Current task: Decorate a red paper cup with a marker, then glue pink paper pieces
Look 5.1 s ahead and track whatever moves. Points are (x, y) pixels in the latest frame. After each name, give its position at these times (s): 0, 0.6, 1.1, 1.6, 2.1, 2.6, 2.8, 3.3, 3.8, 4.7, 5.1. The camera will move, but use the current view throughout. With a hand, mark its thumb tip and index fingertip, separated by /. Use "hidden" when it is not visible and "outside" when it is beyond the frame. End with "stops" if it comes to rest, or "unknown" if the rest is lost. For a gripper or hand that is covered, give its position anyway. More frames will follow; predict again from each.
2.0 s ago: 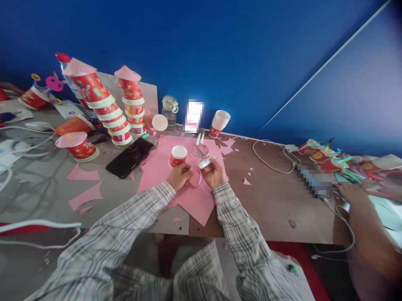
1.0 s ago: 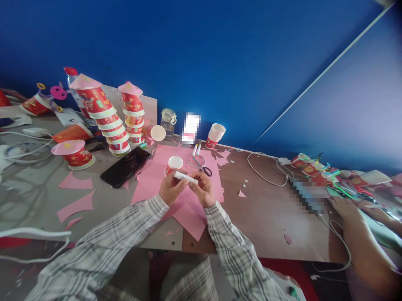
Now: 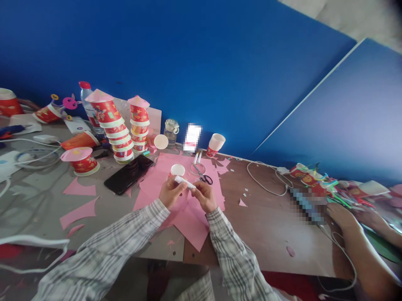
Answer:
right hand: (192, 188)/(192, 191) (193, 192)/(189, 194) (191, 195)/(191, 195) (190, 193)/(189, 195) (194, 186)/(190, 195) (191, 189)/(190, 199) (192, 185)/(188, 197) (190, 188)/(189, 200) (189, 188)/(187, 194) (190, 188)/(189, 194) (189, 189)/(185, 195)

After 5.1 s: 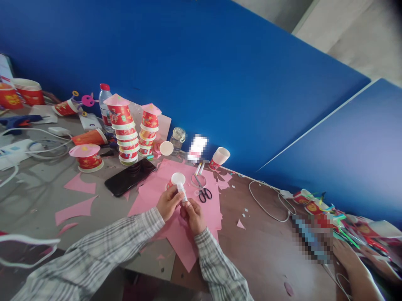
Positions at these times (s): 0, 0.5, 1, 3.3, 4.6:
white glue stick: (183, 195) (185, 195) (186, 195) (202, 189) (202, 198)
left hand: (185, 192)/(183, 197) (185, 195)/(186, 197) (189, 202)/(189, 197) unknown
right hand: (188, 201)/(183, 207) (194, 196)/(184, 208) (195, 198)/(188, 205) (209, 192)/(205, 200) (205, 200)/(204, 195)

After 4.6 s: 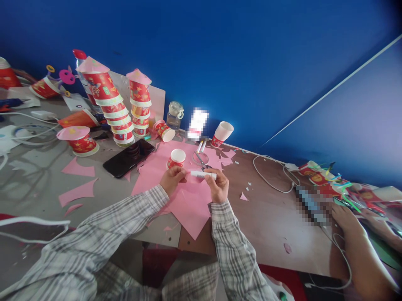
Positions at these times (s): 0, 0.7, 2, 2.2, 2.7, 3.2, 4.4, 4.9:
white glue stick: (203, 174) (195, 180) (194, 181) (196, 179) (191, 184) (192, 183) (192, 182) (215, 170)
right hand: (206, 176)/(205, 171) (195, 182)/(195, 176) (191, 182)/(192, 179) (195, 179)/(196, 177) (188, 184)/(188, 180) (189, 183)/(189, 180) (190, 183)/(191, 179) (224, 170)/(222, 170)

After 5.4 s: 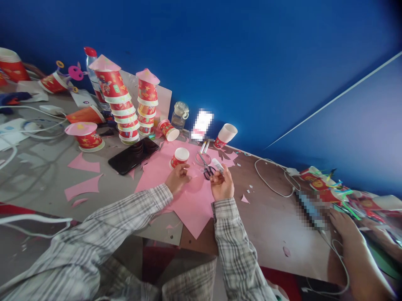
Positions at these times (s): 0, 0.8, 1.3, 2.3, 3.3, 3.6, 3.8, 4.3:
white glue stick: (217, 166) (207, 167) (208, 167) (210, 166) (207, 169) (194, 172) stops
pink paper cone: (194, 176) (197, 180) (199, 179) (201, 179) (197, 189) stops
left hand: (192, 178)/(189, 167) (197, 182)/(193, 169) (197, 182)/(195, 170) (194, 178)/(195, 165) (196, 185)/(198, 183) (194, 183)/(199, 181) (193, 181)/(197, 179) (194, 183)/(197, 183)
right hand: (225, 169)/(223, 165) (205, 173)/(209, 166) (206, 172)/(210, 165) (209, 171)/(210, 165) (212, 172)/(208, 172) (198, 177)/(196, 174) (198, 177)/(195, 174) (208, 150)/(208, 141)

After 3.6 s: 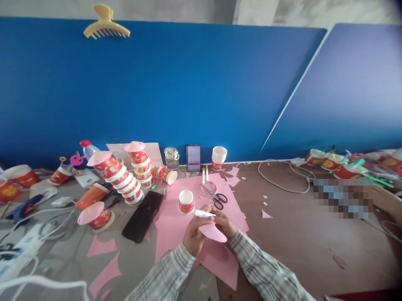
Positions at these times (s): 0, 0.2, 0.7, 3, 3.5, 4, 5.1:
white glue stick: (204, 215) (202, 213) (205, 213) (202, 210) (204, 212) (219, 202) (215, 205)
pink paper cone: (213, 232) (211, 230) (213, 229) (210, 227) (210, 228) (201, 214) hidden
left hand: (208, 229)/(212, 224) (206, 228)/(210, 222) (209, 227)/(212, 223) (208, 227)/(209, 221) (209, 228)/(210, 223) (200, 215)/(202, 213) unknown
right hand: (210, 218)/(207, 215) (210, 218)/(207, 215) (210, 181)/(206, 172) (204, 215)/(198, 206) unknown

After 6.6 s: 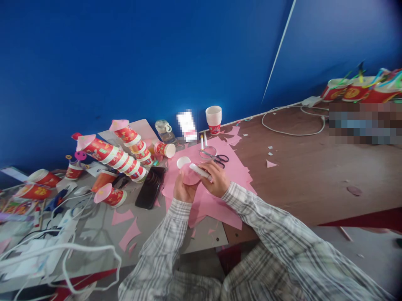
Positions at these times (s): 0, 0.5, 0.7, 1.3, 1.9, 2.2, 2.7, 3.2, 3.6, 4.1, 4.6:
white glue stick: (200, 171) (196, 179) (197, 179) (198, 177) (201, 174) (201, 179) (202, 174) (198, 180) (200, 177) (203, 173) (199, 177)
right hand: (201, 177)/(196, 166) (197, 183)/(190, 173) (196, 183)/(191, 172) (197, 179)/(194, 172) (199, 176)/(197, 169) (197, 182)/(192, 173) (200, 175)/(197, 167) (197, 182)/(193, 174) (198, 179)/(195, 171) (201, 175)/(198, 167) (197, 180)/(194, 172)

